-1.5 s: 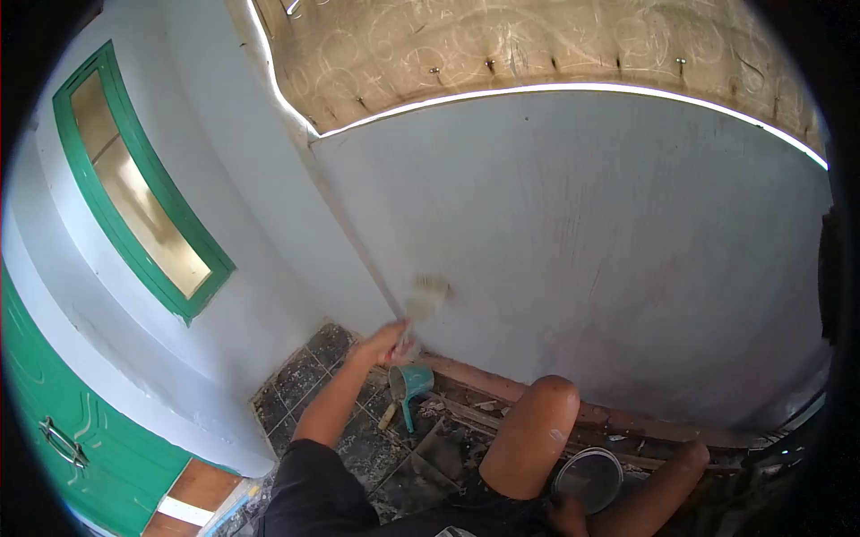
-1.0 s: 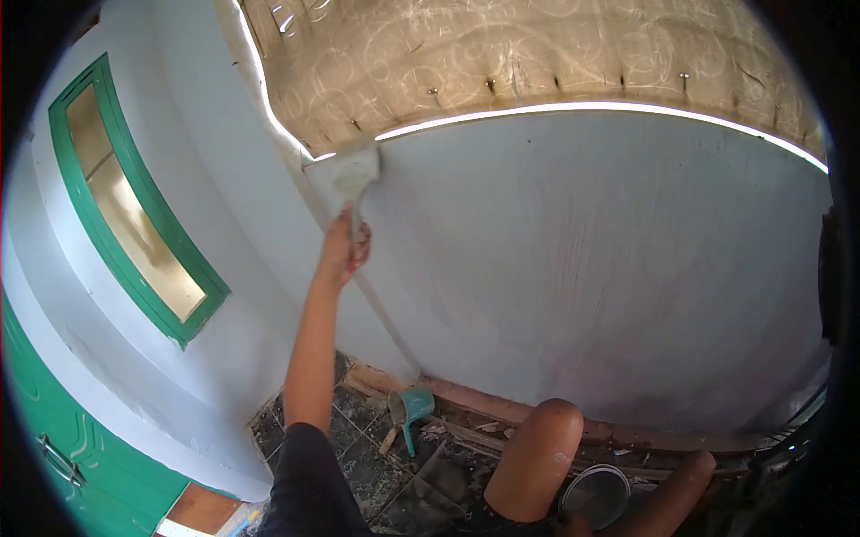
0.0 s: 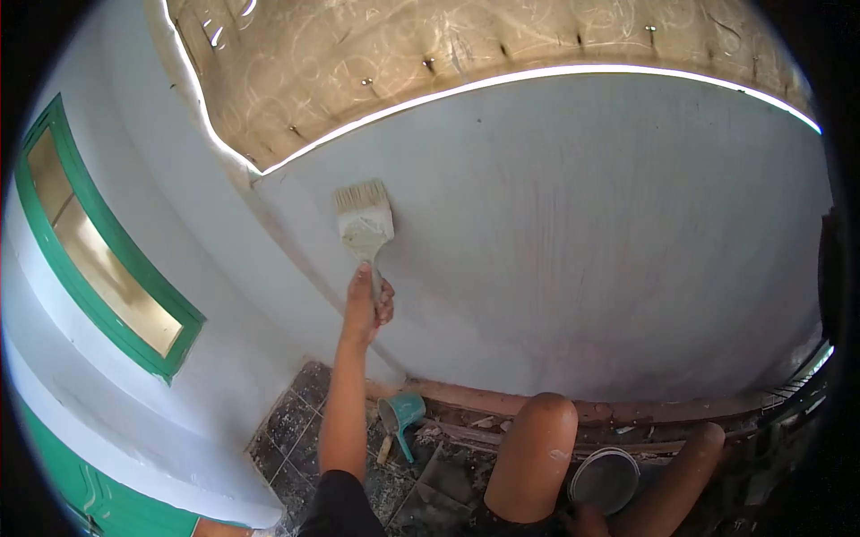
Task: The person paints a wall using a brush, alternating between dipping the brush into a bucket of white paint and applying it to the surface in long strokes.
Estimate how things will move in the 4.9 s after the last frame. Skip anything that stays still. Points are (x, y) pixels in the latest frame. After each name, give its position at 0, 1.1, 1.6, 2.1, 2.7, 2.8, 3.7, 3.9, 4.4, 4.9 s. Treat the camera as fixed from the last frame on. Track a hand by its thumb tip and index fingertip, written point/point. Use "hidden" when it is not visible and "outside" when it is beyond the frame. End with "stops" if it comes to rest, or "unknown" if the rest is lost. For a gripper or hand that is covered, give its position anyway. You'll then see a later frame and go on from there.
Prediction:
wide paintbrush: (365, 235) (453, 357) (431, 324) (393, 392) (619, 446) (617, 454) (650, 481) (635, 483) (615, 481) (610, 482)
left hand: (361, 261)/(379, 285) (442, 378)/(457, 390) (430, 342)/(444, 362) (392, 418)/(419, 421) (602, 486)/(598, 471) (599, 496)/(601, 479) (605, 492)/(612, 495) (596, 483)/(602, 489) (587, 479)/(587, 493) (595, 479)/(596, 491)
right hand: (565, 511)/(570, 499) (564, 520)/(569, 513) (563, 518)/(572, 512) (570, 504)/(569, 501) (617, 508)/(617, 498) (607, 522)/(618, 504) (655, 494)/(661, 501) (642, 491)/(651, 496) (615, 486)/(621, 491) (609, 488)/(611, 493)

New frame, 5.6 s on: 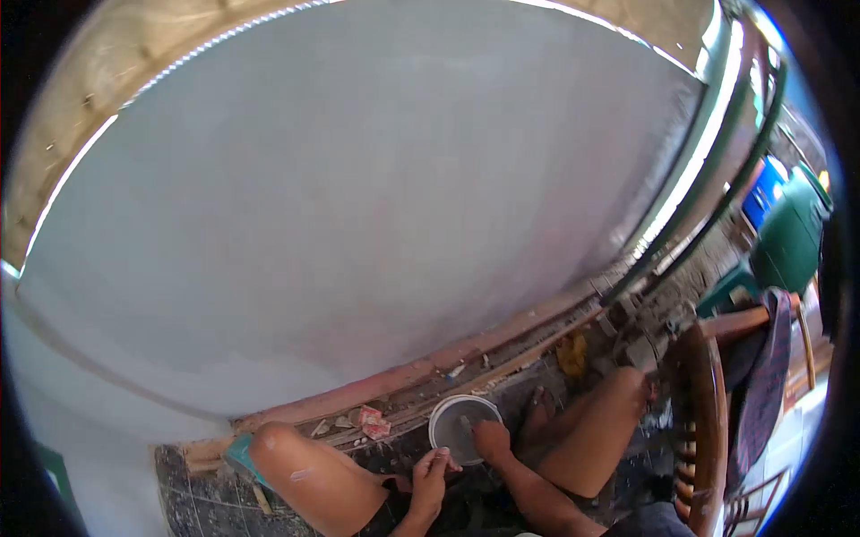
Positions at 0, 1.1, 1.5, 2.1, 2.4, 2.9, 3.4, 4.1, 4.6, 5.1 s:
wide paintbrush: (466, 426) (482, 429) (482, 427) (482, 424) (468, 433) (479, 429) (487, 420) (493, 413) (493, 426) (498, 438)
left hand: (443, 449)/(452, 462) (461, 451)/(468, 460) (462, 451)/(470, 459) (459, 452)/(469, 455) (452, 452)/(459, 459) (467, 462)/(471, 465) (467, 464)/(470, 470) (468, 464)/(472, 470) (470, 466)/(473, 470) (466, 460)/(472, 466)
right hand: (473, 432)/(479, 433) (497, 429)/(504, 431) (475, 435)/(477, 435) (485, 425)/(496, 428) (476, 429)/(482, 428) (499, 427)/(499, 419) (513, 425)/(511, 415) (510, 419)/(517, 407) (504, 427)/(509, 420) (527, 442)/(530, 439)

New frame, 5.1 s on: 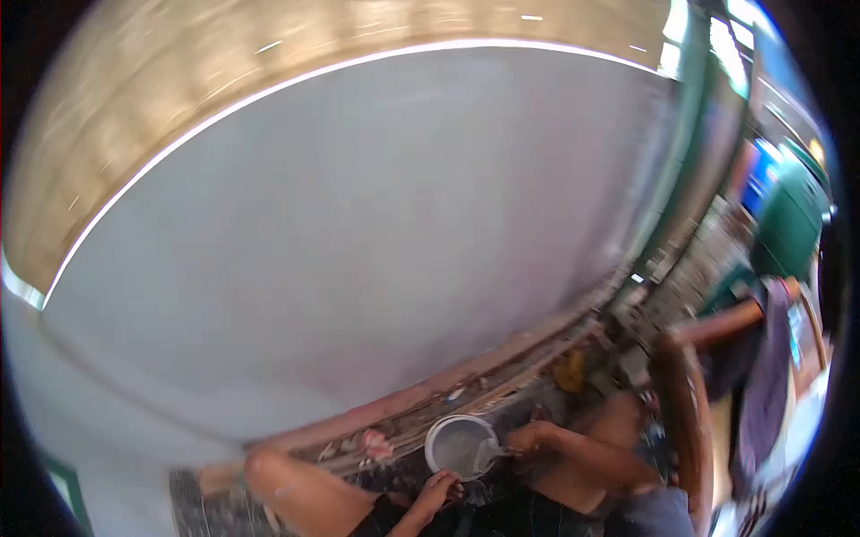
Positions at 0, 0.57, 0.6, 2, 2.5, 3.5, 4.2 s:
wide paintbrush: (488, 454) (498, 441) (502, 439) (489, 447) (479, 442) (484, 441) (493, 443)
left hand: (453, 474)/(460, 480) (449, 469)/(454, 475) (449, 469)/(454, 474) outside outside (266, 426)/(262, 419) (318, 437)/(322, 433)
right hand: (515, 457)/(520, 455) (528, 429)/(521, 423) (528, 427)/(521, 421) (513, 443)/(518, 448) (506, 447)/(515, 437) (505, 443)/(517, 439) (511, 445)/(518, 444)

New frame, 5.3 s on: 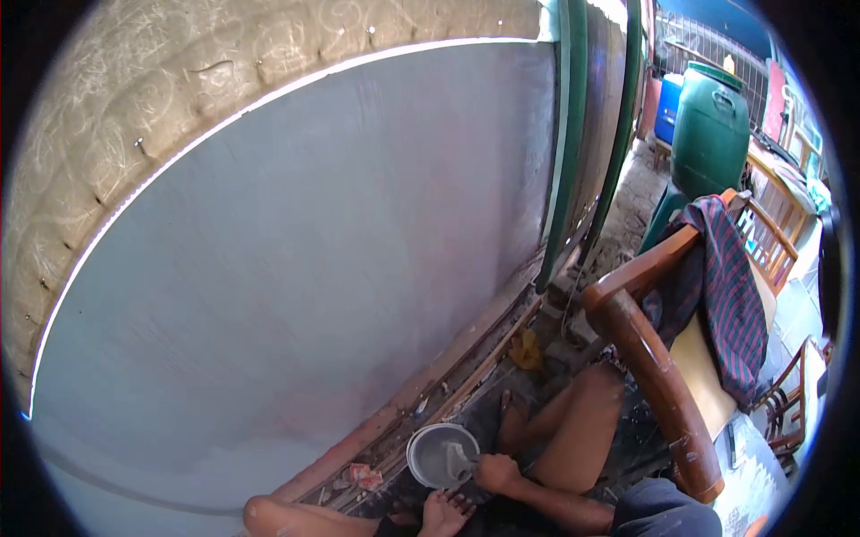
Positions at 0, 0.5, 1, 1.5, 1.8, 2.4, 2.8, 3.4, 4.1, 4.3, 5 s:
wide paintbrush: (461, 463) (452, 456) (459, 472) (420, 453) (243, 478) (68, 462) (98, 501) (141, 502) (142, 486) hidden hidden
left hand: (444, 489)/(458, 487) (456, 474)/(478, 478) (464, 479)/(481, 482) (434, 470)/(445, 469) (251, 509)/(266, 508) (78, 485)/(93, 494) (109, 520)/(123, 524) (147, 522)/(164, 526) (148, 505)/(167, 511) unknown
right hand: (476, 472)/(480, 467) (475, 469)/(473, 471) (474, 492)/(474, 495) (492, 462)/(488, 453) (469, 441)/(462, 429) (432, 462)/(422, 453) (436, 455)/(429, 449) (434, 461)/(427, 456) (415, 465)/(412, 454) (406, 466)/(403, 457) (403, 464)/(401, 457)

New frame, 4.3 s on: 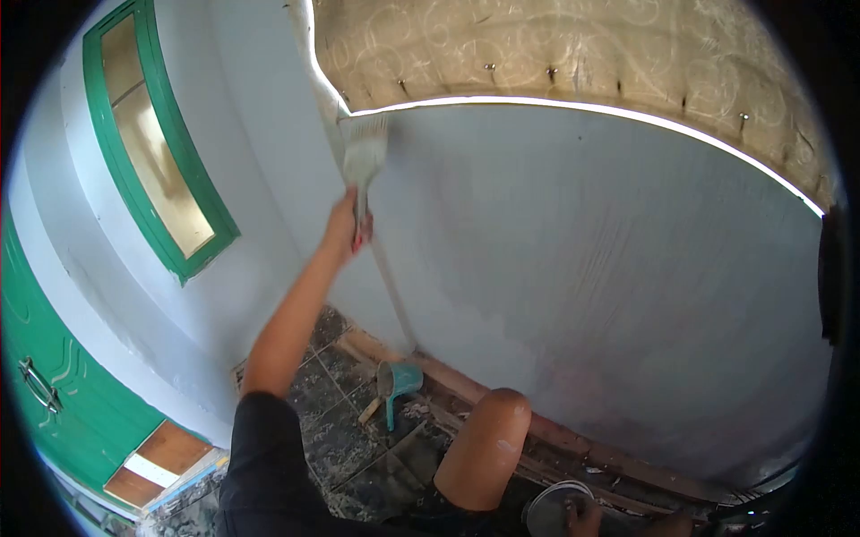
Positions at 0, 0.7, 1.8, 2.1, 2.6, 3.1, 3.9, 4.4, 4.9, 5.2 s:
wide paintbrush: (363, 164) (335, 150) (392, 293) (372, 249) (341, 164) (397, 325) (386, 237) (390, 255) (397, 252) (411, 330)
left hand: (350, 185)/(364, 208) (325, 174)/(338, 199) (381, 299)/(386, 323) (356, 267)/(354, 271) (343, 192)/(341, 194) (391, 343)/(387, 339) (390, 267)/(384, 260) (369, 270)/(360, 264) (399, 284)/(392, 274) (395, 346)/(389, 337)
right hand: (573, 502)/(577, 494) (575, 500)/(580, 494) (559, 511)/(566, 500) (551, 516)/(559, 502) (543, 519)/(551, 503) (542, 523)/(552, 516) (546, 516)/(551, 510) (544, 516)/(547, 509) stops

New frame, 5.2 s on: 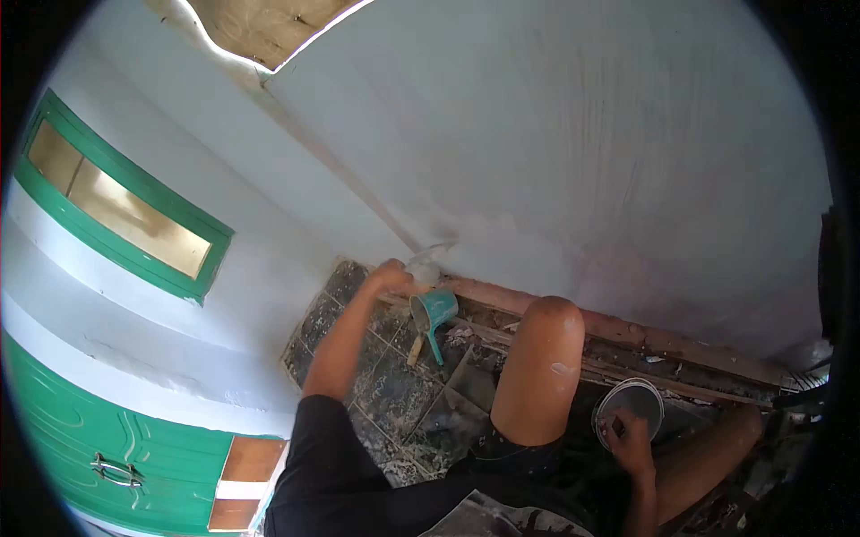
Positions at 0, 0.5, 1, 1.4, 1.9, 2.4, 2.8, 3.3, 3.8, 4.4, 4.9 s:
wide paintbrush: (422, 258) (306, 147) (433, 263) (358, 160) (424, 223) (398, 189) (304, 89) (299, 38) (435, 182) (476, 276) (452, 192)
left hand: (410, 280)/(402, 272) (319, 179)/(320, 186) (421, 286)/(416, 285) (345, 200)/(339, 201) (437, 255)/(430, 248) (378, 222)/(372, 219) (322, 136)/(318, 142) (333, 82)/(325, 95) (445, 215)/(430, 209) (461, 299)/(453, 291) (448, 254)/(445, 242)
right hand: (608, 427)/(606, 419) (606, 425)/(606, 419) (611, 429)/(611, 422) (623, 428)/(625, 421) (616, 426)/(616, 419) (621, 421)/(623, 412) (623, 415)/(625, 406) (635, 421)/(640, 417) (629, 429)/(633, 419) (623, 435)/(625, 421) (624, 443)/(627, 430)

